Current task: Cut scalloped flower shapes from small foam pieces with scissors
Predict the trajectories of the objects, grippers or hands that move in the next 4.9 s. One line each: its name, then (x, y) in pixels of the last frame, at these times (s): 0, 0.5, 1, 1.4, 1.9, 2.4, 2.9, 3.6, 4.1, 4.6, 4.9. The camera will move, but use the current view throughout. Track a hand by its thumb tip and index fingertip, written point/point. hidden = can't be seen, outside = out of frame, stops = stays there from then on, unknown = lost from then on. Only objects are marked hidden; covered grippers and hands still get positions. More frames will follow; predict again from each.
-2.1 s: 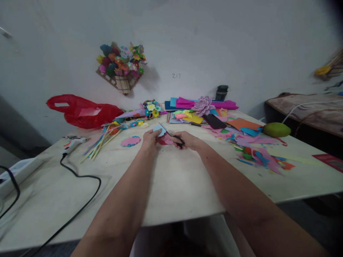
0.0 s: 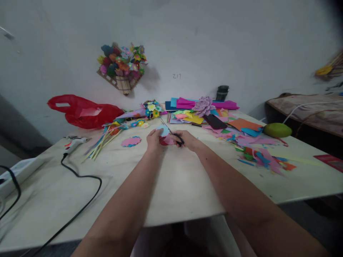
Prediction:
black-handled scissors: (171, 133) (172, 133) (172, 133) (171, 133) (171, 133) (180, 130) (179, 129) (178, 128) (177, 128) (175, 132) (175, 133)
light blue foam piece: (163, 131) (164, 130) (165, 130) (165, 130) (163, 130) (165, 131) (171, 138) (169, 135) (166, 131) (163, 130) (161, 130)
left hand: (163, 129)/(159, 132) (164, 129)/(160, 133) (165, 129)/(162, 132) (165, 129)/(162, 132) (164, 130)/(160, 132) (165, 130)/(162, 132) (173, 136)/(170, 137) (171, 135)/(169, 134) (169, 133)/(166, 132) (167, 131)/(163, 130) (165, 131)/(162, 130)
right hand: (169, 136)/(171, 139) (168, 135)/(171, 139) (167, 134)/(171, 139) (165, 134)/(170, 138) (164, 136)/(169, 138) (172, 131)/(176, 131) (172, 131)/(176, 128) (173, 135)/(175, 130) (173, 135)/(174, 131) (171, 135)/(174, 137) (170, 135)/(174, 140)

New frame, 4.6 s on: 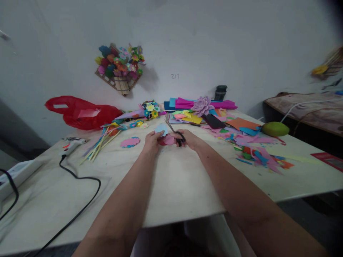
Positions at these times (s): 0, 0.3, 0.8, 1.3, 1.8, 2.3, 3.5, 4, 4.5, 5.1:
right hand: (170, 135)/(173, 137) (170, 135)/(173, 140) (169, 138)/(174, 142) stops

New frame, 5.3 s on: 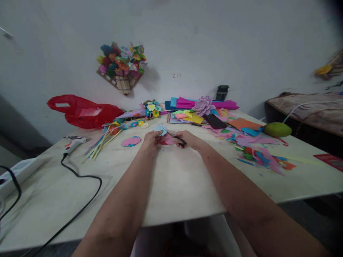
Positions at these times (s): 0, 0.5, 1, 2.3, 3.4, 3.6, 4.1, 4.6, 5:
black-handled scissors: (172, 136) (172, 135) (172, 134) (172, 132) (170, 133) (169, 134) (175, 129) (178, 127) (177, 130)
light blue foam piece: (161, 130) (161, 130) (162, 131) (165, 130) (164, 131) (163, 131) (164, 135) (170, 141) (170, 141)
left hand: (163, 131)/(163, 130) (163, 131)/(163, 129) (163, 131)/(163, 129) (165, 130)/(162, 132) (164, 131)/(159, 132) (163, 132)/(159, 133) (165, 134)/(162, 135) (171, 141)/(171, 138) (172, 142)/(172, 138)
right hand: (170, 139)/(174, 141) (170, 140)/(173, 141) (168, 140)/(171, 139) (167, 133)/(171, 139) (164, 137)/(169, 139) (163, 138)/(168, 139) (171, 134)/(173, 133) (173, 135)/(175, 129) (173, 137)/(173, 130)

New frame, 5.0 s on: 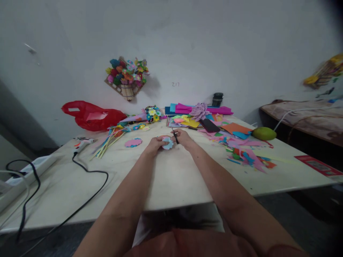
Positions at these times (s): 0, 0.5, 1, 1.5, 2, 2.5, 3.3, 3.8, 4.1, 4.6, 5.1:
black-handled scissors: (174, 133) (174, 134) (171, 135) (171, 137) (169, 138) stops
light blue foam piece: (168, 143) (165, 138) (161, 136) (159, 134) stops
left hand: (170, 144)/(170, 140) (167, 141)/(166, 139) (164, 137)/(162, 136) (161, 136)/(160, 135) stops
right hand: (171, 139)/(171, 133) (170, 139)/(171, 135) (168, 135)/(170, 140) (169, 140)/(170, 142) (168, 141)/(169, 145) stops

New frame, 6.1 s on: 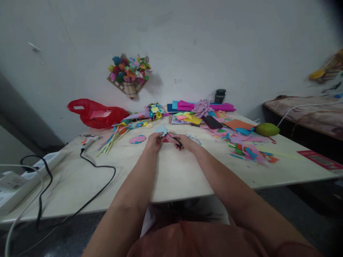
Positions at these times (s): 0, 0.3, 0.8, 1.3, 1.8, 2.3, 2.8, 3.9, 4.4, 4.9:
black-handled scissors: (172, 137) (172, 137) (172, 138) (172, 137) (172, 137) (173, 138) (174, 136) (173, 133) (173, 133) (178, 131)
right hand: (169, 139)/(172, 143) (169, 140)/(173, 143) (170, 140)/(173, 143) (170, 140)/(174, 143) (170, 140)/(174, 143) (170, 140)/(173, 143) (172, 138)/(174, 142) (172, 135)/(173, 140) (169, 135)/(172, 139) (172, 131)/(175, 133)

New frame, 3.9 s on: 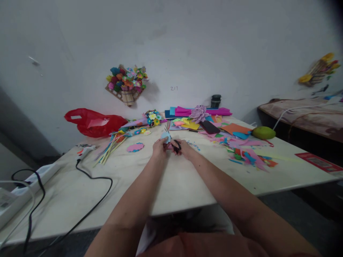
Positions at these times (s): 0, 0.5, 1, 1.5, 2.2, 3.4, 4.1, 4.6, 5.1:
black-handled scissors: (171, 140) (171, 140) (176, 137) (179, 135) (179, 135) (178, 136) (178, 136) (175, 140) (173, 142)
light blue foam piece: (166, 137) (166, 137) (166, 137) (170, 141) (170, 142) (171, 146) (168, 141) (164, 139) (163, 138)
left hand: (167, 138)/(165, 138) (167, 138)/(165, 140) (167, 138)/(165, 138) (172, 142)/(171, 141) (172, 143)/(171, 140) (174, 146)/(173, 143) (171, 141)/(169, 141) (166, 138)/(165, 137) (166, 139)/(165, 138)
right hand: (170, 142)/(172, 146) (167, 142)/(171, 146) (170, 138)/(173, 140) (174, 140)/(176, 135) (175, 140)/(176, 135) (174, 141)/(175, 135) (173, 142)/(175, 138) (171, 141)/(174, 145) (172, 145)/(176, 148)

